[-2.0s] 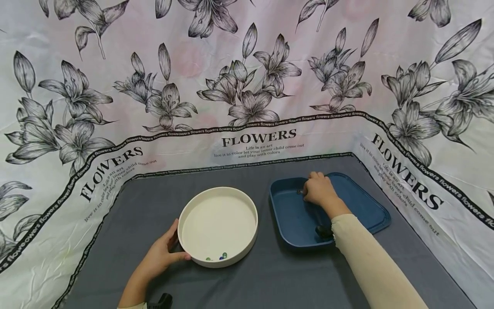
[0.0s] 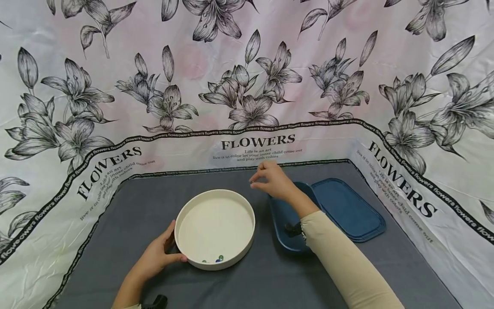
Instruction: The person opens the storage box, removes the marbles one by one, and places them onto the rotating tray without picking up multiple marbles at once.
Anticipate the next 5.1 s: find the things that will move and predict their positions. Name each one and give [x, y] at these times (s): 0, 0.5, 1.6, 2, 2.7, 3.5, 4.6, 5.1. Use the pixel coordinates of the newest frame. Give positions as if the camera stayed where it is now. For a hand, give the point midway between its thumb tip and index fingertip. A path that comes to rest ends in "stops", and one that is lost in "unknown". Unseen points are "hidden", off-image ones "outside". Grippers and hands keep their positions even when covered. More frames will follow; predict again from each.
green-gray glass marble: [251, 185] [233, 194] [211, 210] [209, 217] [202, 259] stops
right hand: [255, 185] [236, 196] [216, 212] [213, 216] [214, 208] [263, 180] [297, 184] [298, 191]

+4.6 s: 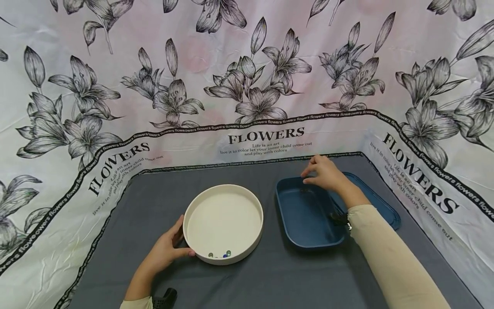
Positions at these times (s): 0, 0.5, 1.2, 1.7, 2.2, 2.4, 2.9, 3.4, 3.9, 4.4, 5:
amber glass marble: [305, 191] [305, 191] [305, 191] [306, 190] [302, 182] [298, 180] [285, 177] [265, 184] [237, 191] [221, 202] [208, 211]
right hand: [306, 179] [307, 187] [309, 192] [310, 189] [307, 181] [302, 179] [289, 175] [272, 181] [247, 188] [232, 198] [222, 205]

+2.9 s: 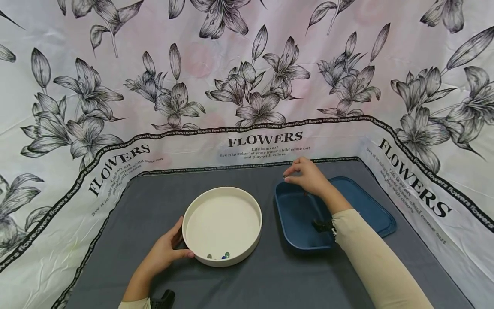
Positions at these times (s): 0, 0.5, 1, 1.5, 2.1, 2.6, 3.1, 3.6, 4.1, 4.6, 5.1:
amber glass marble: [285, 178] [266, 184] [241, 189] [225, 199] [214, 207] [207, 215] [212, 232] stops
right hand: [288, 177] [271, 184] [247, 190] [232, 200] [221, 207] [220, 214] [222, 204] [249, 184] [287, 179] [304, 189] [307, 195]

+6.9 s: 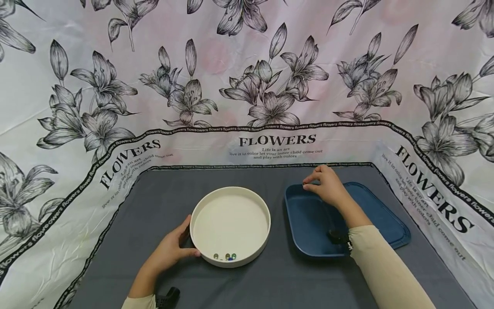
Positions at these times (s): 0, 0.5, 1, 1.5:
reddish glass marble: [303, 185] [275, 190] [252, 198] [234, 213]
right hand: [307, 185] [278, 190] [254, 198] [238, 212]

